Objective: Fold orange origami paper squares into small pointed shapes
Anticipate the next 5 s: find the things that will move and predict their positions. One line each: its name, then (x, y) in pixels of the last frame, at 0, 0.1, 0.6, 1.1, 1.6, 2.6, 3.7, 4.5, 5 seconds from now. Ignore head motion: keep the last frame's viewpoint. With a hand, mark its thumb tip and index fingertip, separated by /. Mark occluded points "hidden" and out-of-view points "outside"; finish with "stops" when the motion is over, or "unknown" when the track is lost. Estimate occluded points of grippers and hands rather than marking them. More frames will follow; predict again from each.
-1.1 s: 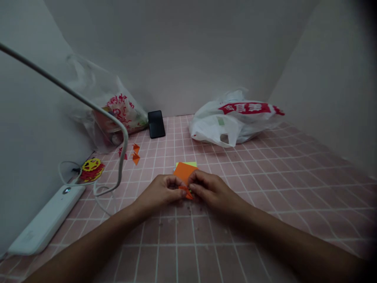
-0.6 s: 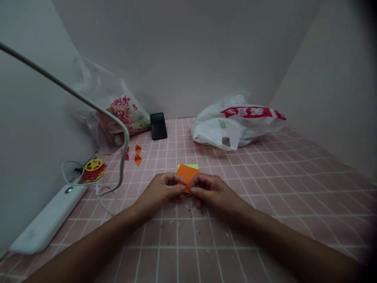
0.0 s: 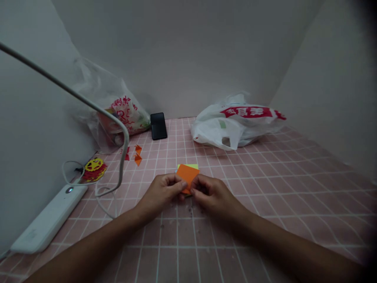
left hand: (190, 183)/(187, 191) (190, 182)/(187, 190) (189, 186)/(189, 185) (191, 187)/(187, 185) (191, 185)/(184, 182) (195, 183)/(189, 192) stops
right hand: (191, 189)/(193, 195) (190, 189)/(193, 194) (189, 187)/(195, 192) (190, 187)/(194, 189) (188, 185)/(195, 181) (190, 186)/(192, 185) (191, 188)/(195, 189) stops

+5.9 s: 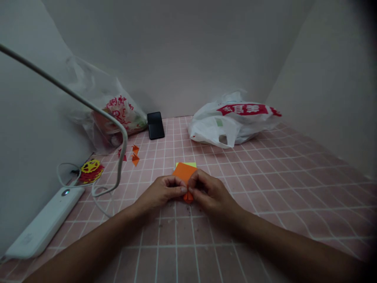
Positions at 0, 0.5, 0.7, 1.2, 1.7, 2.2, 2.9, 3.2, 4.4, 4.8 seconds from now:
small folded orange origami paper: (188, 195) (188, 194) (188, 194) (189, 194) (190, 195) (191, 194) (190, 190) (190, 188) (186, 188) (186, 187)
left hand: (190, 189)/(185, 190) (190, 187)/(186, 189) (190, 188)/(185, 190) (192, 189)/(187, 189) (191, 190)/(186, 190) (193, 195)/(187, 189) (193, 193)/(189, 184) (193, 190)/(187, 184) (185, 185)/(183, 184) (183, 184)/(183, 186)
right hand: (191, 189)/(194, 191) (192, 189)/(194, 192) (192, 190)/(194, 193) (192, 188)/(194, 189) (188, 185)/(192, 184) (189, 184)/(192, 184) (188, 182)/(192, 181) stops

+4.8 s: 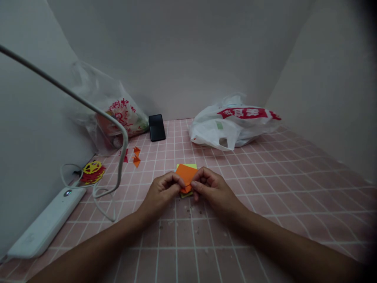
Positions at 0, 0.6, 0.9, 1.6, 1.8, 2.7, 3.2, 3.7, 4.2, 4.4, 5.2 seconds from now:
right hand: (189, 182)/(195, 183) (189, 183)/(194, 184) (187, 186)/(191, 186) (187, 186)/(192, 188) (187, 185)/(193, 187) (186, 189)/(192, 194) (188, 185)/(194, 192) (188, 187)/(191, 189) (189, 186)/(189, 190) stops

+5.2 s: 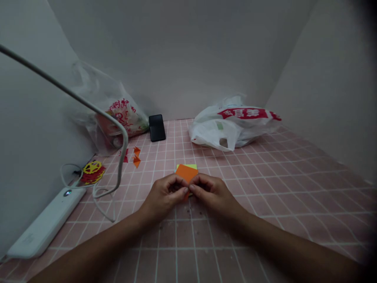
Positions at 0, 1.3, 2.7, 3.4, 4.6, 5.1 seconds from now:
right hand: (189, 186)/(190, 192) (189, 184)/(192, 190) (192, 185)/(192, 186) (192, 181)/(191, 182) (196, 172)/(199, 183) (188, 184)/(194, 192)

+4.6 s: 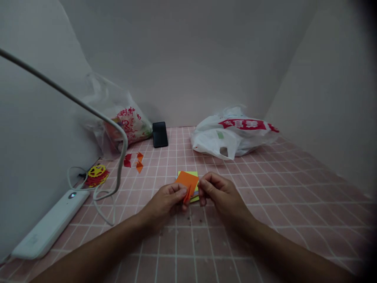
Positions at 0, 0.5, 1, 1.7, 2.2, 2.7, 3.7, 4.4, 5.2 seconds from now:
left hand: (190, 189)/(186, 199) (190, 192)/(186, 199) (190, 197)/(187, 202) (187, 194)/(186, 198) (184, 192)/(186, 198) (183, 195)/(187, 200) (185, 192)/(187, 196) stops
right hand: (197, 180)/(200, 190) (189, 191)/(194, 199) (195, 185)/(195, 197) (194, 187)/(194, 190) (192, 190)/(195, 193) (193, 191)/(195, 192) (192, 191)/(194, 190) (191, 190)/(193, 198) (190, 196)/(194, 203)

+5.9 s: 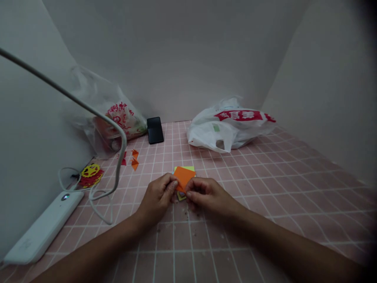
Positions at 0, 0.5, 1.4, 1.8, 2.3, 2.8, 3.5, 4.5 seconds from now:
small folded orange origami paper: (182, 188) (183, 187) (186, 188) (183, 197) (183, 199) (185, 197) (184, 197) (187, 199)
left hand: (178, 181)/(179, 190) (181, 182)/(179, 192) (186, 188)/(181, 194) (186, 188)/(181, 193) (186, 189)/(183, 190) (185, 187)/(182, 193) (184, 187)/(179, 197) (188, 194)/(181, 206)
right hand: (186, 195)/(189, 199) (187, 187)/(193, 193) (186, 188)/(191, 194) (185, 193)/(188, 198) (183, 196)/(188, 200) (185, 194)/(188, 202) (181, 191)/(191, 201) (188, 187)/(194, 202)

